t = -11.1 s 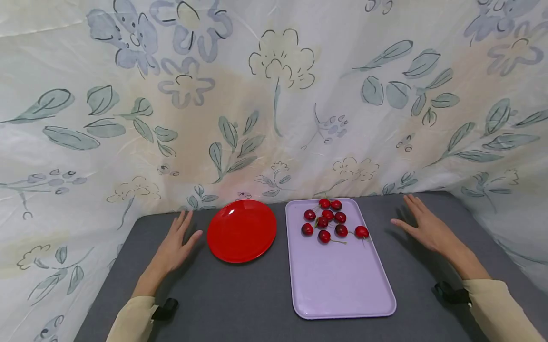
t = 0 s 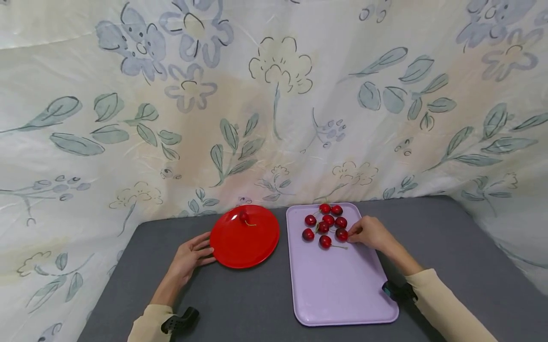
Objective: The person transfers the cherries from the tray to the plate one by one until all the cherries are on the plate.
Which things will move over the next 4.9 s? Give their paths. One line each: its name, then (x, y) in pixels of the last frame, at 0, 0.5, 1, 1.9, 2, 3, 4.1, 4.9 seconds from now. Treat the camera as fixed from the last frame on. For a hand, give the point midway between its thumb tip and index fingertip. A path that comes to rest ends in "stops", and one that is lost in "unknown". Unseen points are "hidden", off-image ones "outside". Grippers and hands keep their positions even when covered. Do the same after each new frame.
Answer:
dark red cherry: (342, 235) (341, 225) (336, 217) (306, 217) (303, 215) (267, 217) (254, 215) (258, 214)
right hand: (349, 240) (346, 235) (343, 226) (314, 226) (310, 225) (275, 223) (261, 219) (268, 209)

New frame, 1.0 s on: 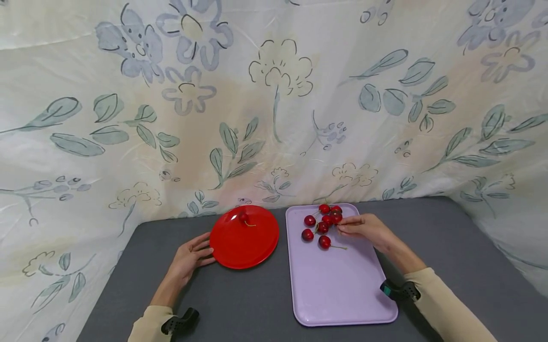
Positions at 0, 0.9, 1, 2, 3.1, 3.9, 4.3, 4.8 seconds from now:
dark red cherry: (336, 218) (305, 218) (303, 215) (266, 218) (253, 215) stops
right hand: (342, 226) (313, 226) (310, 225) (274, 224) (261, 220) (268, 210) (286, 203) (313, 207)

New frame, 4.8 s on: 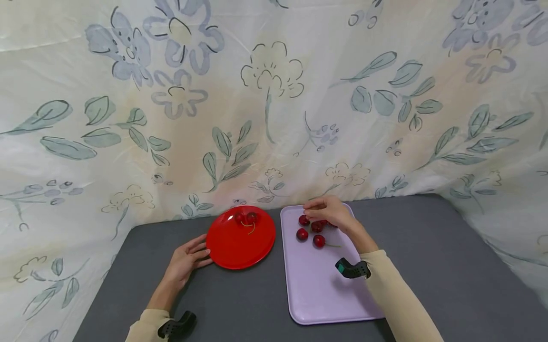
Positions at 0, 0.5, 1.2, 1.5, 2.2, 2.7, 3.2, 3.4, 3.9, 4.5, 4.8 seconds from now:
red cherry: (319, 240) (319, 240) (319, 240) (321, 242) (325, 240) (326, 233) (307, 220) (298, 217) (267, 226) (250, 223) (241, 224)
right hand: (306, 211) (326, 221) (332, 245) (330, 248) (333, 250) (331, 243) (317, 228) (307, 226) (277, 235) (257, 232) (247, 232)

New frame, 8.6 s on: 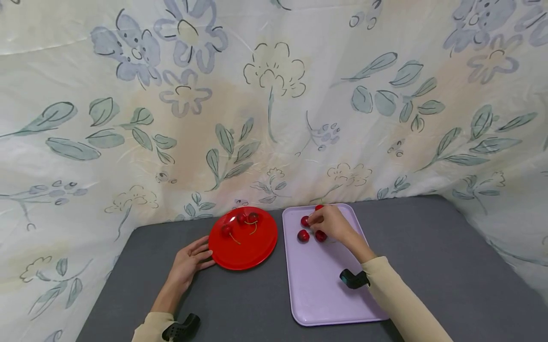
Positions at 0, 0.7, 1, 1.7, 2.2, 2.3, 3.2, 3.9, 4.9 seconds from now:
red cherry: (303, 236) (294, 221) (286, 223) (256, 226) (242, 230) (238, 233) (230, 237) (227, 240) (227, 240)
right hand: (311, 226) (308, 217) (300, 217) (271, 221) (254, 225) (251, 227) (244, 236) (247, 231) (298, 213)

